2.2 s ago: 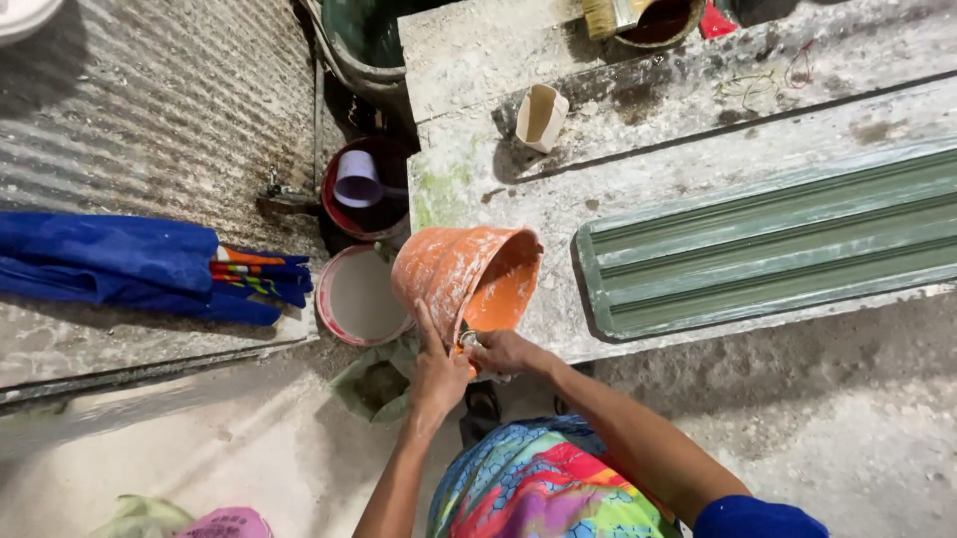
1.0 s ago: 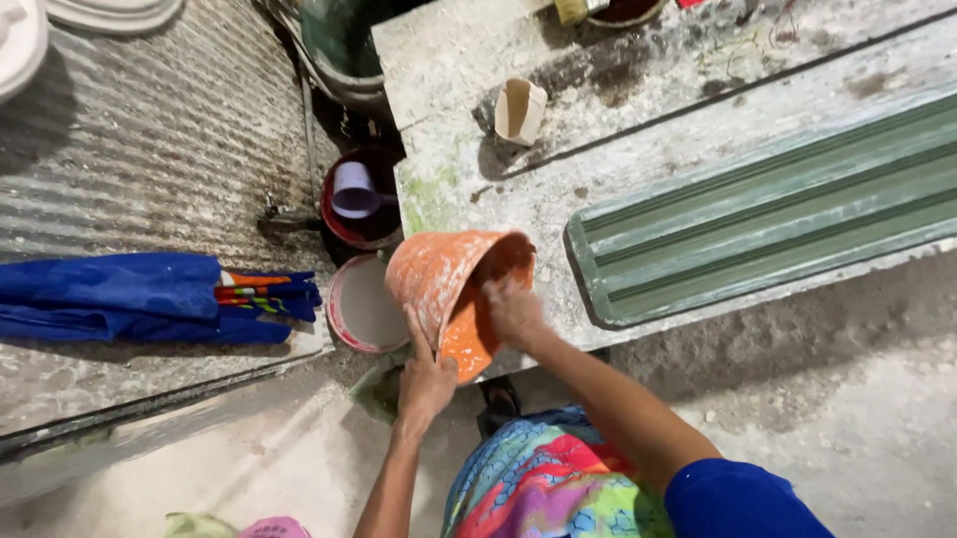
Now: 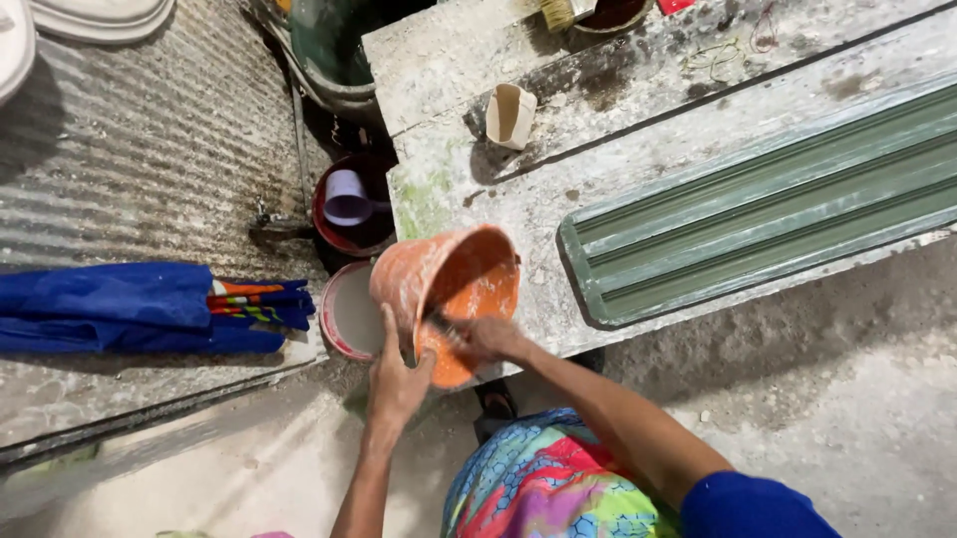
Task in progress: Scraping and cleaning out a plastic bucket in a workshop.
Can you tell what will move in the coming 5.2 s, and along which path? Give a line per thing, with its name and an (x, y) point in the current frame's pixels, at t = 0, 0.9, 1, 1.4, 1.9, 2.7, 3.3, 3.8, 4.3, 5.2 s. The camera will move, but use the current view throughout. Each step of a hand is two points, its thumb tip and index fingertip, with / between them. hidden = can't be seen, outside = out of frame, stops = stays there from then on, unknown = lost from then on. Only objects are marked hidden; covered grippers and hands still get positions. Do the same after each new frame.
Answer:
orange plastic bucket: (446, 299) (449, 286) (452, 279) (456, 285) (455, 280) (455, 276) (457, 282) stops
metal putty knife: (447, 327) (477, 261) (463, 260) (487, 263) (466, 298) (462, 316) (498, 268) (502, 305) (493, 319) (510, 279)
left hand: (439, 353)/(392, 302) (424, 321)/(410, 261) (430, 319)/(417, 257) (440, 314)/(427, 252) (443, 321)/(424, 256) (451, 314)/(430, 249) (449, 318)/(428, 254) (451, 325)/(427, 261) (448, 327)/(424, 263) (448, 330)/(424, 270)
right hand: (446, 344)/(450, 336) (489, 274)/(487, 270) (476, 296)/(479, 293) (499, 285)/(494, 278) (473, 312)/(474, 306) (476, 324)/(472, 306) (510, 306)/(499, 269) (509, 334)/(506, 310) (507, 333)/(508, 317) (522, 313)/(514, 284)

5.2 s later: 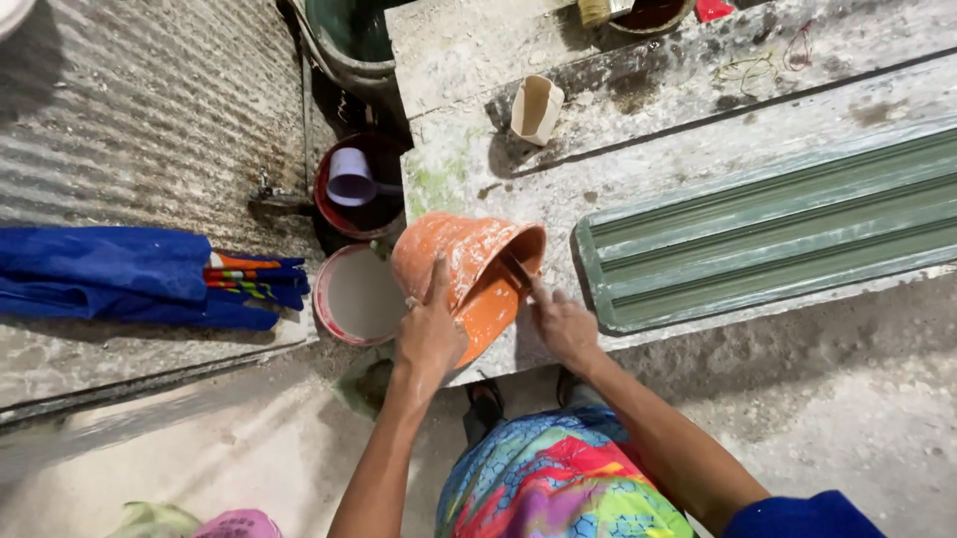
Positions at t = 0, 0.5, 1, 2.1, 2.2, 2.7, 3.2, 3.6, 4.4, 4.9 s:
orange plastic bucket: (468, 278) (465, 280) (466, 276) (455, 295) (456, 295) (449, 295) (450, 302) (450, 293) (472, 254) (478, 249)
metal putty knife: (520, 276) (499, 323) (482, 352) (505, 320) (524, 293) (483, 343) (502, 316) (506, 290) (524, 270) (493, 304)
left hand: (458, 323)/(439, 259) (458, 326)/(437, 259) (458, 340)/(432, 275) (447, 363)/(415, 304) (447, 364)/(415, 307) (451, 368)/(410, 310) (459, 368)/(403, 321) (449, 366)/(415, 330) (441, 340)/(424, 296) (454, 317)/(426, 268)
right hand: (529, 312)/(524, 282) (516, 344)/(510, 318) (491, 366)/(493, 342) (524, 350)/(521, 322) (536, 342)/(534, 310) (499, 367)/(498, 343) (507, 344)/(510, 321) (515, 326)/(506, 297) (525, 305)/(530, 282) (499, 327)/(500, 308)

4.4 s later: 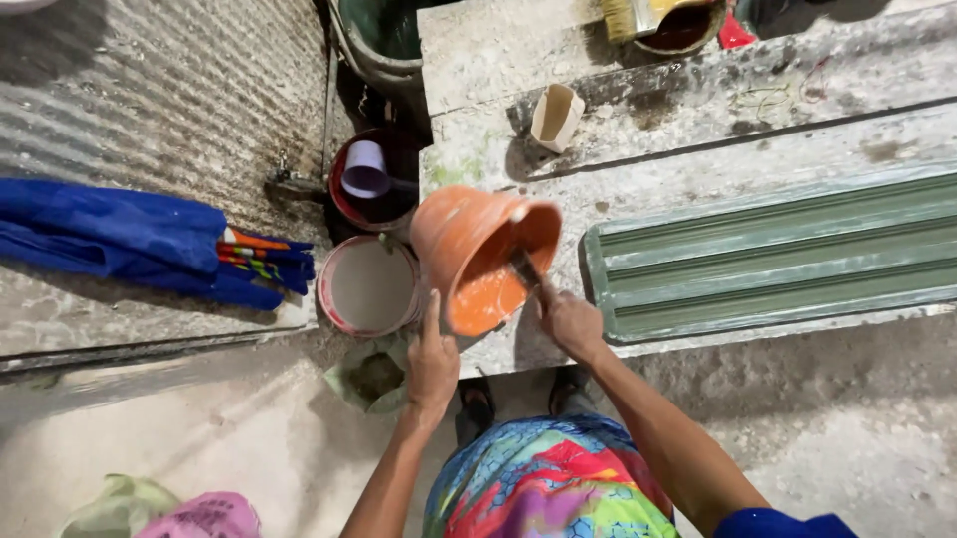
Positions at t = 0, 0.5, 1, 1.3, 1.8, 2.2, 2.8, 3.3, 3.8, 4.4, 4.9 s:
orange plastic bucket: (483, 256) (489, 251) (483, 279) (479, 279) (481, 280) (480, 279) stops
metal putty knife: (531, 276) (498, 308) (487, 315) (478, 318) (497, 278) (494, 280) (499, 264) (509, 282) (494, 326) (534, 280) (524, 299)
left hand: (446, 337)/(433, 292) (460, 316)/(437, 265) (465, 343)/(428, 287) (458, 345)/(421, 294) (461, 344)/(424, 287) (458, 346)/(423, 288) (454, 348)/(418, 292) (466, 335)/(431, 274) (469, 335)/(433, 275) (461, 339)/(428, 282) (464, 341)/(428, 282)
right hand: (529, 311)/(536, 289) (503, 330)/(504, 313) (494, 329)/(498, 325) (489, 324)/(491, 317) (501, 296)/(498, 292) (492, 304)/(492, 294) (509, 296)/(504, 280) (528, 316)/(516, 292) (514, 347)/(508, 318) (545, 315)/(542, 284) (532, 337)/(535, 318)

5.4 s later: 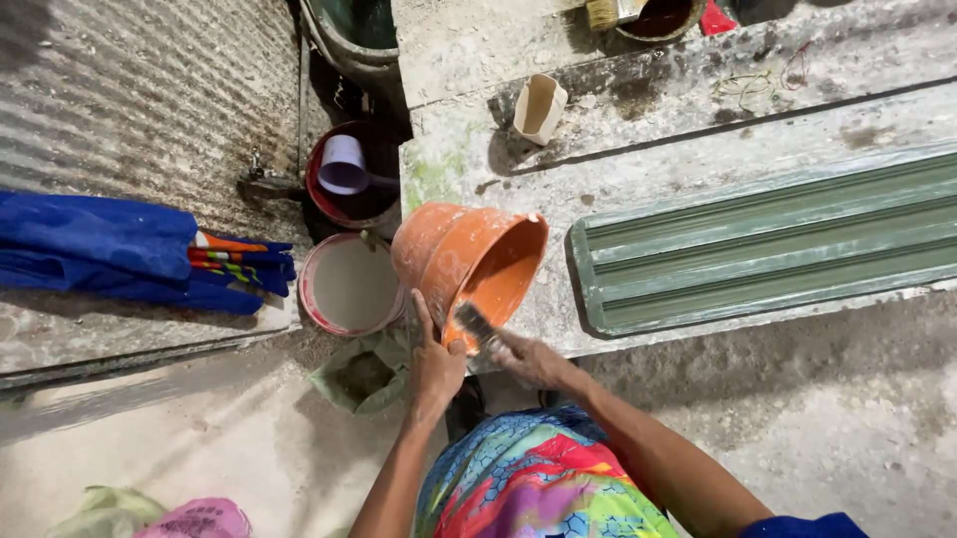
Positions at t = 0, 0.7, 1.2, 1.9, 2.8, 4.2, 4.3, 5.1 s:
orange plastic bucket: (468, 271) (465, 276) (459, 287) (457, 287) (455, 294) (421, 277) (409, 282) (413, 290)
metal putty knife: (481, 329) (492, 324) (489, 322) (496, 316) (475, 347) (486, 326) (504, 283) (508, 252)
left hand: (455, 345)/(415, 292) (449, 351)/(444, 365) (449, 359)/(451, 380) (449, 362)/(453, 382) (453, 363)/(464, 381) (417, 350)/(426, 356) (413, 348)/(409, 352) (411, 348)/(418, 352)
right hand: (500, 353)/(500, 325) (503, 356)/(498, 322) (498, 348)/(498, 320) (505, 348)/(507, 325) (484, 355)/(484, 352) (512, 356)/(509, 330) (513, 325)/(516, 298) (520, 292)/(520, 271)

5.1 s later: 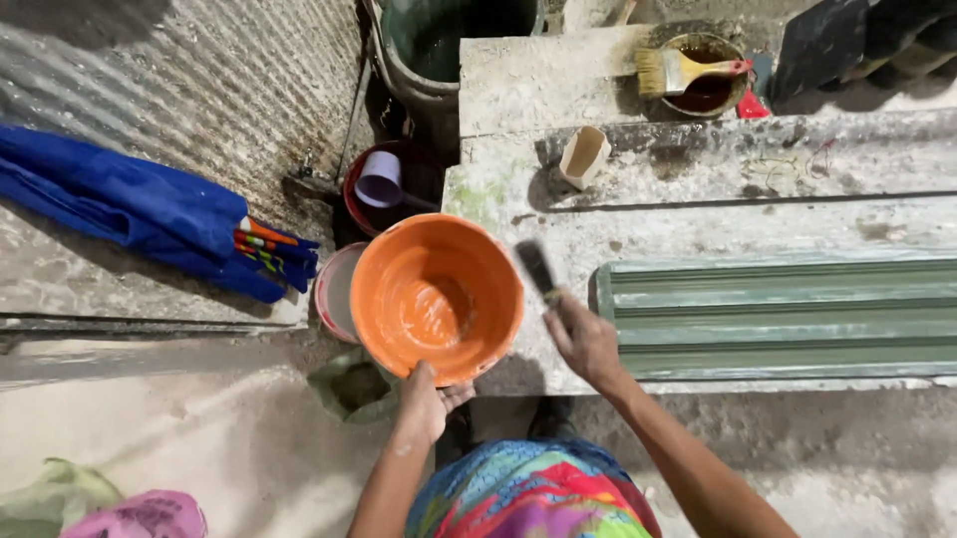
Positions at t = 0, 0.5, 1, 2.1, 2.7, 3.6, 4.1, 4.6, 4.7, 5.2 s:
orange plastic bucket: (435, 300) (441, 276) (422, 266) (438, 275) (440, 291) (497, 336) (502, 332) (506, 334) (506, 335) (501, 345)
metal putty knife: (540, 276) (517, 311) (515, 257) (523, 255) (523, 274) (483, 303) (489, 296) (494, 308) (486, 338) (476, 350)
left hand: (425, 356)/(429, 361) (393, 312)/(391, 328) (418, 331)/(406, 330) (426, 335)/(414, 334) (417, 349)/(408, 350) (444, 342)/(452, 299) (450, 332)/(458, 295) (455, 341)/(465, 293) (452, 345)/(465, 296) (449, 366)/(450, 314)
right hand: (545, 316)/(548, 296) (535, 337)/(537, 314) (529, 302)/(526, 275) (531, 299)/(534, 270) (525, 309)/(535, 285) (498, 327)/(502, 321) (502, 320)/(488, 305) (507, 338)/(508, 334) (497, 357)/(499, 348) (482, 364)/(481, 368)

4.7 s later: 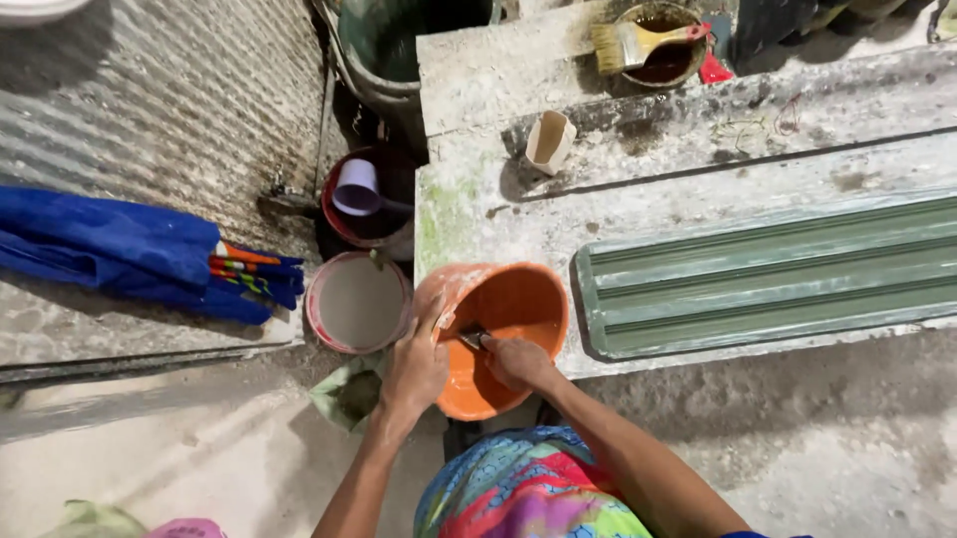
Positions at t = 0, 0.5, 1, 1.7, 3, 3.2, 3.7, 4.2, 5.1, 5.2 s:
orange plastic bucket: (490, 336) (486, 347) (483, 349) (491, 340) (492, 337) (489, 345) (482, 343) (235, 415) (153, 450) (184, 441)
metal putty knife: (477, 341) (469, 354) (465, 341) (472, 319) (485, 324) (475, 348) (472, 364) (411, 306) (312, 379) (378, 348)
left hand: (438, 352)/(446, 302) (436, 374)/(432, 322) (425, 368)/(425, 321) (435, 360)/(443, 309) (437, 371)/(432, 314) (438, 385)/(426, 331) (434, 391)/(403, 355) (267, 481)/(186, 487) (179, 505)/(143, 504) (220, 481)/(157, 496)
right hand: (489, 358)/(492, 349) (476, 367)/(475, 371) (486, 355)/(489, 350) (481, 335)/(486, 327) (491, 352)/(490, 340) (482, 347)/(476, 354) (485, 381)/(484, 396) (428, 353)/(423, 314) (342, 402)/(340, 383) (397, 359)/(403, 360)

